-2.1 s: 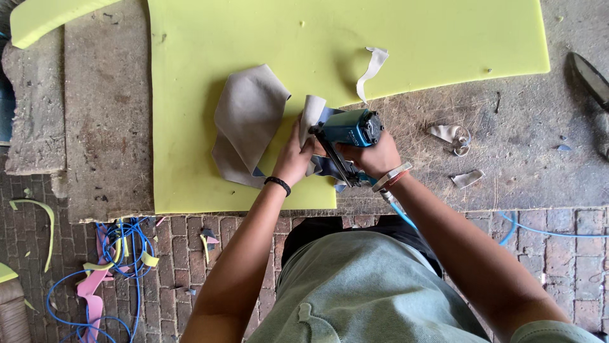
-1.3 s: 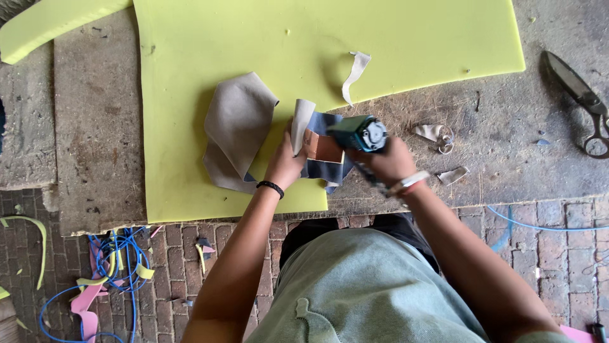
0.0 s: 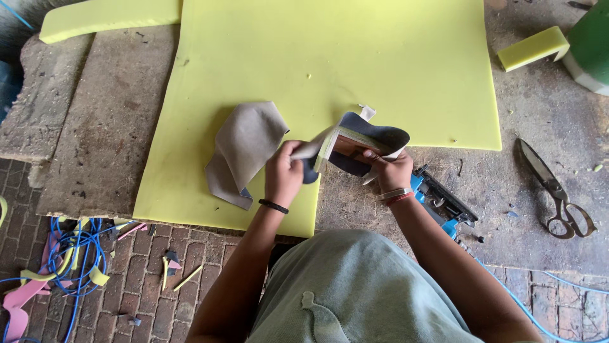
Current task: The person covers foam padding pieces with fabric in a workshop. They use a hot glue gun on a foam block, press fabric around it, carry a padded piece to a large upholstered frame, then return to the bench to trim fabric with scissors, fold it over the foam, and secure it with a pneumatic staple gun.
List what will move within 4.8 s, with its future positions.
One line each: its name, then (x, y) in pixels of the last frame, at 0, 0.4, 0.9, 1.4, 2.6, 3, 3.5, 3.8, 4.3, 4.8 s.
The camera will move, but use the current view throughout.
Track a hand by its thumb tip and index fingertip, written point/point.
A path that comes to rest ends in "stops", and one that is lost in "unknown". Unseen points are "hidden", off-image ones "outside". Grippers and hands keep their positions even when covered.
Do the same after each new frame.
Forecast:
padded wooden block wrapped in grey fabric: (353, 148) (342, 157) (325, 156) (289, 177) (300, 175) (304, 174) (298, 171) (304, 163) (313, 171) (289, 184)
left hand: (304, 153)/(302, 144) (322, 163)/(310, 150) (302, 169)/(294, 168) (276, 187)/(269, 181) (285, 198)/(287, 185) (283, 179)/(275, 166) (285, 183)/(273, 170) (292, 167)/(283, 151) (288, 181)/(278, 170) (268, 188)/(267, 183)
right hand: (367, 153)/(374, 143) (356, 153)/(363, 148) (334, 154)/(349, 146) (300, 159)/(315, 143) (286, 179)/(284, 181) (289, 184)/(288, 185) (307, 170)/(307, 154) (313, 163)/(314, 142) (325, 168)/(333, 149) (302, 171)/(307, 145)

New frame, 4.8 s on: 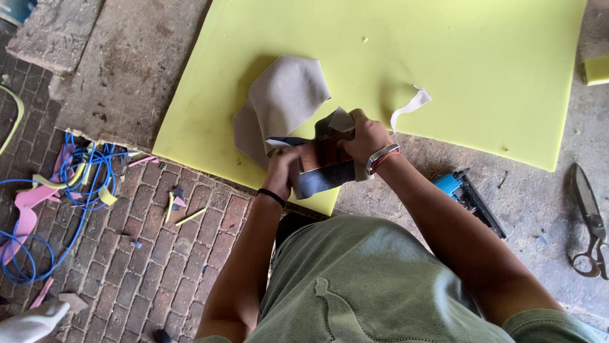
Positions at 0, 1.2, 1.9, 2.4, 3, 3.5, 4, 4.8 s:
blue pneumatic staple gun: (464, 196) (464, 196) (464, 196) (464, 196) (464, 196) (464, 196) (457, 216) (352, 218)
padded wooden block wrapped in grey fabric: (321, 155) (331, 156) (334, 166) (331, 165) (332, 167) (349, 172) (355, 182) (347, 181)
left hand: (298, 154)/(296, 148) (297, 160)/(288, 154) (307, 162)/(306, 160) (318, 185)/(319, 176) (312, 164)/(308, 165) (333, 175)/(318, 180) (336, 183)/(330, 182) (331, 191)/(324, 186)
right hand: (339, 144)/(350, 117) (332, 184)/(318, 160) (330, 190)/(323, 165) (328, 186)/(321, 168) (332, 186)/(320, 171) (336, 199)/(333, 185) (421, 223)/(468, 212) (343, 220)/(344, 221)

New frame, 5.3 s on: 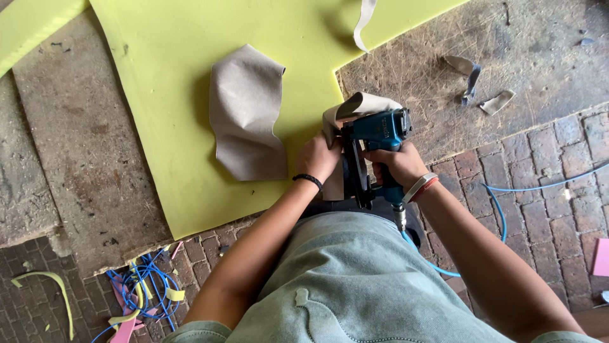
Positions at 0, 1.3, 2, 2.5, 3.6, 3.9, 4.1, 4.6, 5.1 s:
blue pneumatic staple gun: (377, 143) (458, 74) (458, 74) (458, 74) (458, 74) (457, 83) (463, 82) (340, 139) (336, 140)
padded wooden block wrapped in grey fabric: (345, 118) (329, 70) (314, 111) (307, 118) (309, 123) (304, 136) stops
left hand: (339, 138)/(330, 142) (326, 106)/(319, 98) (297, 132)/(289, 115) (296, 121)/(299, 108) (301, 114)/(298, 111) (299, 128)/(294, 132) (303, 129)/(296, 133) (301, 130)/(299, 127) (303, 134)/(301, 129)
right hand: (369, 155)/(368, 158) (315, 89)/(308, 90) (324, 104)/(316, 101) (314, 126)/(314, 115) (402, 77)/(403, 75) (439, 115)/(469, 68) (441, 112)/(472, 63) (358, 152)/(335, 128) (351, 150)/(329, 130)

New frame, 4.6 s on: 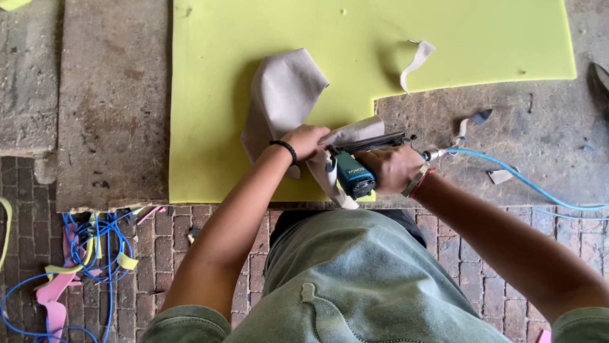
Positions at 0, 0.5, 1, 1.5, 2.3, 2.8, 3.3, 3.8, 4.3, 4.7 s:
blue pneumatic staple gun: (365, 164) (363, 164) (394, 167) (484, 160) (479, 166) stops
padded wooden block wrapped in grey fabric: (329, 152) (327, 154) (327, 158) (379, 142) (358, 126) (352, 132) (349, 141) (350, 141) (345, 136) (338, 127)
large metal scissors: (601, 78) (601, 78) (601, 78) (601, 78) outside (417, 173) (393, 178) (400, 175) (424, 190) (426, 187)
left hand: (325, 143)/(324, 141) (326, 148)/(325, 143) (327, 157)/(322, 146) (377, 137)/(391, 129) (349, 125)/(344, 105) (344, 140)/(347, 130) (336, 142)/(346, 135) (339, 141)/(344, 136) (348, 122)/(337, 115) (347, 103)/(356, 100)
right hand: (372, 181)/(358, 153) (367, 177)/(354, 152) (392, 180)/(389, 155) (469, 188)/(478, 155) (554, 144)/(554, 154) (396, 222)/(395, 231) (363, 217)/(367, 227) (367, 213)/(378, 223) (399, 224)/(411, 230) (409, 226)/(419, 238)

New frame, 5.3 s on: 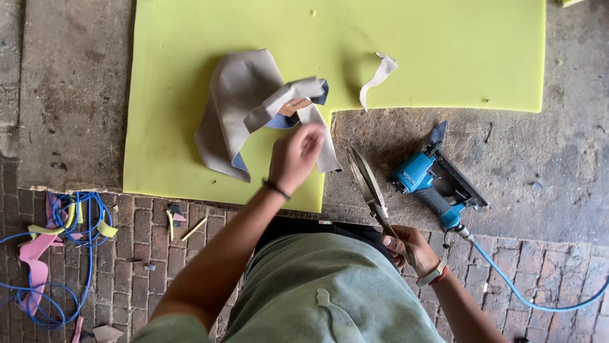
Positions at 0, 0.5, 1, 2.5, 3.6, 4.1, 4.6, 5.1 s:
padded wooden block wrapped in grey fabric: (295, 107) (302, 104) (298, 108) (304, 107) (307, 103) (309, 95) (312, 91) (294, 113)
large metal scissors: (377, 206) (372, 223) (364, 216) (330, 174) (329, 168) (335, 167) (349, 149) (336, 173)
left hand: (323, 137)/(321, 131) (331, 147)/(320, 148) (336, 163)/(316, 180) (321, 166)/(313, 172) (314, 171)/(306, 173) (296, 186)/(296, 179) (294, 107)/(291, 107) (281, 124)/(283, 122)
right hand: (385, 240)/(386, 247) (384, 262)/(385, 265) (379, 249)/(374, 255) (337, 197)/(349, 215) (329, 188)/(340, 205) (335, 188)/(346, 203) (364, 180)/(391, 178) (349, 203)/(374, 198)

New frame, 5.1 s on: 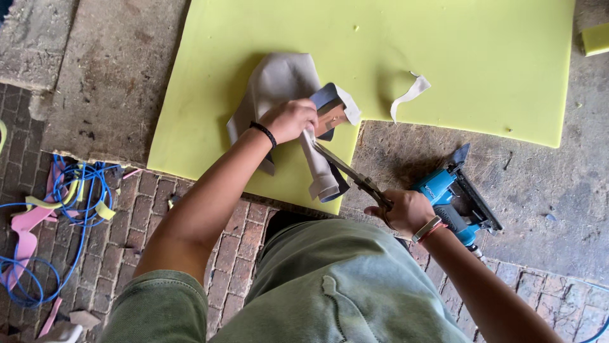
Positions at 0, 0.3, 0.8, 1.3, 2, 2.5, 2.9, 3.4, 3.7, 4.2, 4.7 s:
blue pneumatic staple gun: (455, 200) (455, 200) (455, 200) (455, 200) (455, 200) (387, 205) (325, 171) (358, 180) (426, 202) (419, 197) (419, 197)
padded wooden block wrapped in grey fabric: (326, 118) (329, 122) (328, 123) (328, 120) (310, 142) (309, 145) (314, 145) (315, 149) (307, 152) (320, 132) (310, 142)
large metal scissors: (361, 180) (362, 171) (363, 165) (370, 167) (421, 144) (421, 144) (421, 144) (421, 144) (421, 144) (422, 140) (424, 146)
left hand: (312, 127)/(314, 126) (316, 129)/(319, 129) (317, 127)/(319, 129) (315, 125)/(320, 104) (299, 148)/(293, 139) (303, 148)/(300, 146) (308, 151)/(305, 142) (306, 164)/(302, 150) (288, 129)/(294, 104) (301, 116)/(294, 108) (290, 146)/(284, 130)
right hand: (366, 212)/(390, 211) (370, 198)/(392, 194) (373, 193)/(395, 188) (382, 192)/(405, 195) (443, 196)/(457, 186) (379, 216)/(390, 215) (329, 182)/(336, 186) (350, 191)/(361, 190) (411, 217)/(429, 189) (453, 157)/(442, 143) (431, 168)/(449, 168)

